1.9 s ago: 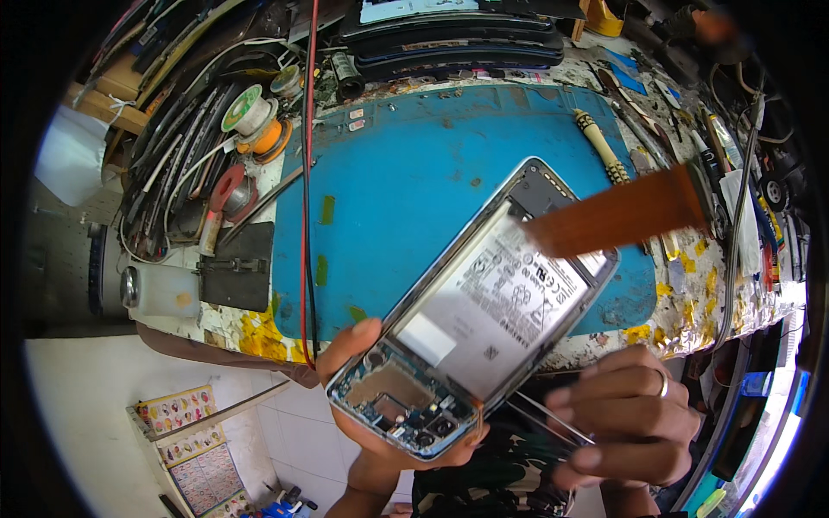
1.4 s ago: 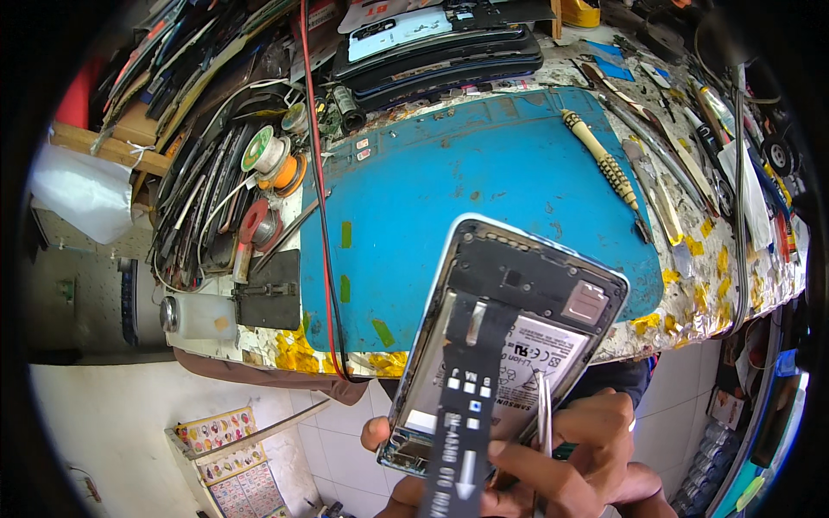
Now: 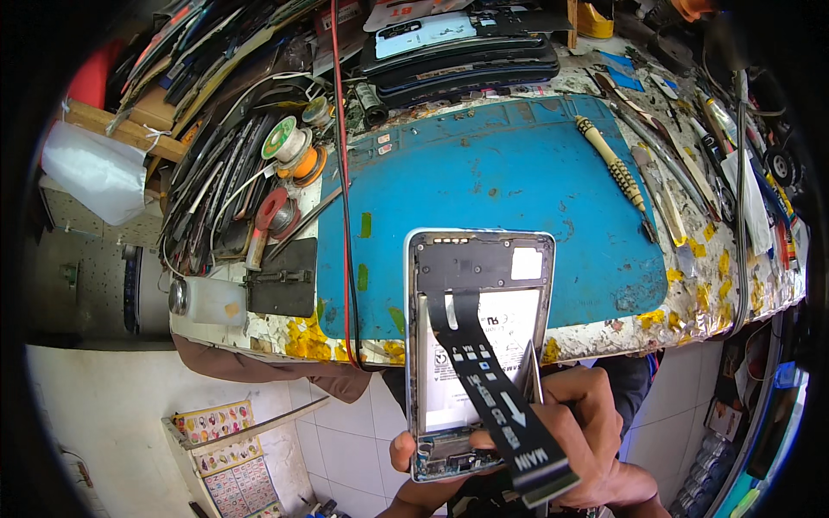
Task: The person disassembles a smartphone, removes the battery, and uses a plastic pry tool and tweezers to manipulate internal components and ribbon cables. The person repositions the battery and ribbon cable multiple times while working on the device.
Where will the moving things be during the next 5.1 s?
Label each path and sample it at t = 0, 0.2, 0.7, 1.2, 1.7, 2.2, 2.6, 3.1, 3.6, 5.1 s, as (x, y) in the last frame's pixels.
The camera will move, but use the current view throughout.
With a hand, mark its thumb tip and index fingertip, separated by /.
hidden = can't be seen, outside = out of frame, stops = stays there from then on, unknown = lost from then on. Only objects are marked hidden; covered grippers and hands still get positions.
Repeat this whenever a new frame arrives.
opened Samsung smartphone: (477, 352) (484, 354) (512, 359) (510, 404) (463, 308) (492, 266) (499, 270) (500, 261) (507, 261) (508, 267)
metal tweezers: (535, 386) (542, 388) (622, 409) (591, 377) (594, 322) (625, 251) (672, 313) (605, 357) (595, 351) (595, 360)
left hand: (374, 510)/(439, 364) (369, 510)/(437, 362) (373, 510)/(457, 354) (340, 436)/(450, 324) (302, 385)/(405, 267) (450, 384)/(364, 247) (445, 351)/(391, 234) (483, 359)/(429, 210) (478, 318)/(471, 285) (482, 325)/(469, 300)
right hand: (468, 443)/(492, 413) (474, 449)/(505, 421) (561, 410)/(610, 387) (528, 375)/(540, 352) (548, 383)/(588, 315) (585, 318)/(611, 249) (658, 305)/(661, 273) (571, 343)/(604, 330) (559, 347)/(571, 323) (560, 353)/(569, 333)

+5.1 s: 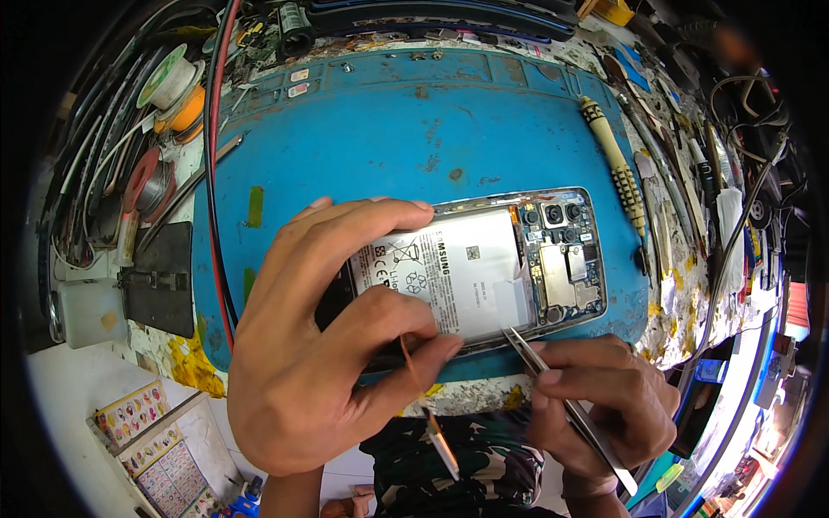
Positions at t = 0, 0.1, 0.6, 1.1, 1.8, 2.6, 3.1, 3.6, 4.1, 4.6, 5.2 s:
right hand: (522, 387)/(544, 376) (521, 385)/(543, 374) (518, 387)/(547, 371) (514, 388)/(546, 372) (521, 379)/(545, 368) (523, 379)/(543, 368) (525, 379)/(543, 366) (517, 375)/(538, 362) (521, 373)/(552, 360) stops

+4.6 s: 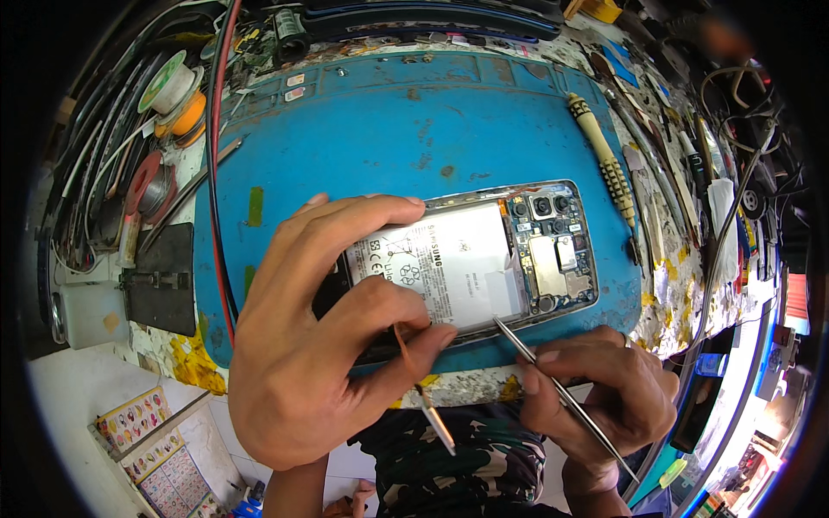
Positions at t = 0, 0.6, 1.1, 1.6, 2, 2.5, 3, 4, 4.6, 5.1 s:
metal tweezers: (566, 398) (566, 396) (550, 403) (540, 402) (691, 308) (662, 179) stops
left hand: (429, 336)/(401, 314) (417, 336)/(397, 316) (421, 336)/(397, 316) (417, 334)/(393, 318) (424, 333)/(393, 317) (427, 326)/(396, 314) (435, 325)/(401, 314) (443, 324)/(403, 305) (445, 321)/(405, 308) (425, 322)/(408, 290)
right hand: (514, 371)/(545, 358) (512, 370)/(545, 358) (509, 374)/(530, 368) (509, 371)/(527, 376) (677, 263)/(686, 242) (518, 335)/(539, 289) (526, 322)/(539, 296) (532, 312)/(541, 300) (538, 325)/(539, 306) (534, 349)/(531, 307)

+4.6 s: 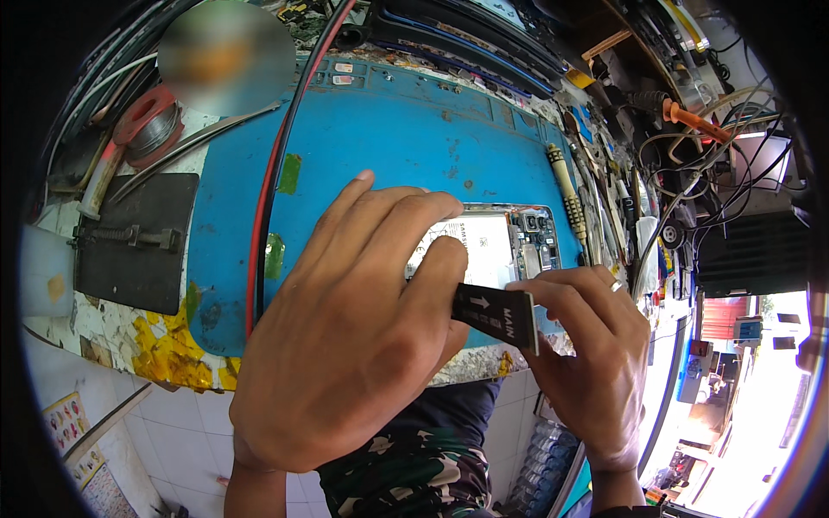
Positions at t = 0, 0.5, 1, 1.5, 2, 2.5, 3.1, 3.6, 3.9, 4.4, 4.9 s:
left hand: (451, 309)/(436, 290) (432, 309)/(444, 273) (422, 315)/(447, 271) (419, 316)/(445, 273) (416, 316)/(444, 273) (426, 317)/(455, 276) (417, 316)/(443, 273) (415, 314)/(438, 271) (413, 311)/(440, 271) (418, 309)/(439, 269) (427, 295)/(442, 271)
right hand: (520, 314)/(526, 296) (512, 336)/(519, 298) (515, 314)/(528, 283) (526, 302)/(535, 283) (531, 331)/(527, 306) (515, 326)/(528, 289) (512, 320)/(530, 290) (523, 326)/(531, 300) (517, 325)/(527, 297) (492, 322)/(525, 290) (515, 297)/(535, 284)

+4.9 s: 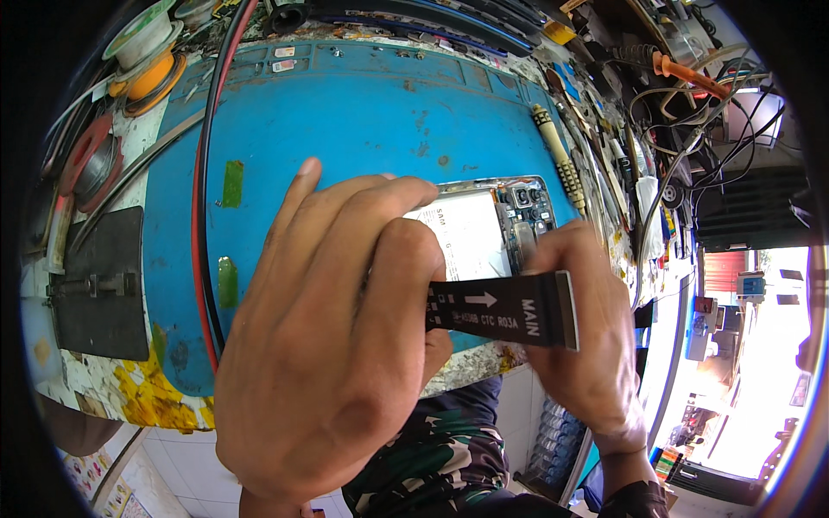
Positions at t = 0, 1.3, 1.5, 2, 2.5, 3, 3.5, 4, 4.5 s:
left hand: (409, 296)/(421, 271) (412, 296)/(403, 279) (408, 297)/(403, 279) (401, 301)/(408, 278) (398, 303)/(411, 275) (397, 304)/(410, 280) (404, 301)/(416, 277) (404, 301)/(419, 282) (404, 294)/(419, 274)
right hand: (511, 282)/(533, 267) (521, 373)/(530, 359) (517, 391)/(529, 364) (494, 294)/(509, 262) (520, 268)/(538, 262) (484, 396)/(524, 380) (499, 383)/(501, 354) (507, 285)/(514, 264) (506, 265)/(520, 260)

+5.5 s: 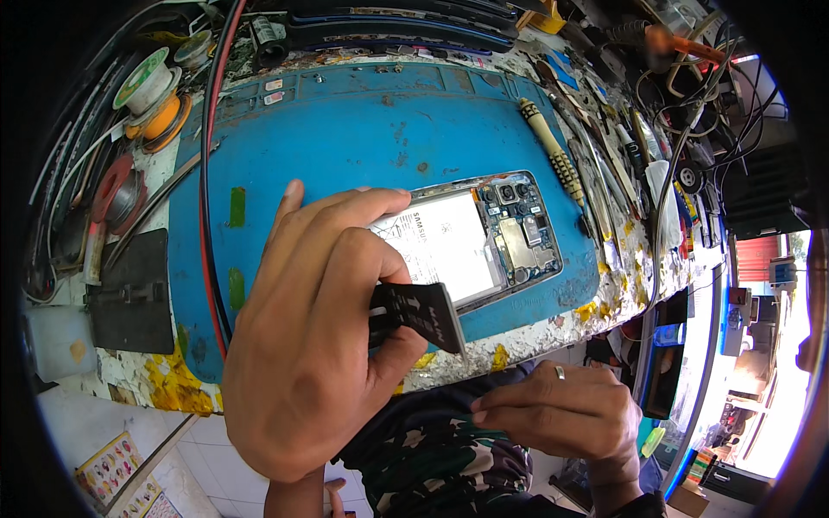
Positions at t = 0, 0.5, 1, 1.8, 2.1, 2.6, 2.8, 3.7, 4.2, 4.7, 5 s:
left hand: (406, 291)/(382, 280) (408, 292)/(388, 276) (393, 298)/(396, 279) (388, 304)/(392, 281) (390, 301)/(391, 278) (401, 298)/(390, 279) (406, 296)/(391, 279) (405, 296)/(395, 279) (398, 298)/(391, 280) stops
right hand: (497, 430)/(477, 408) (466, 445)/(468, 431) (490, 275)/(491, 244) (508, 260)/(521, 256) (510, 267)/(523, 251) (496, 417)/(527, 405) (501, 434)/(513, 421) (492, 432)/(514, 429) (517, 428)/(544, 421) (522, 407)/(494, 389) (514, 435)/(490, 413)

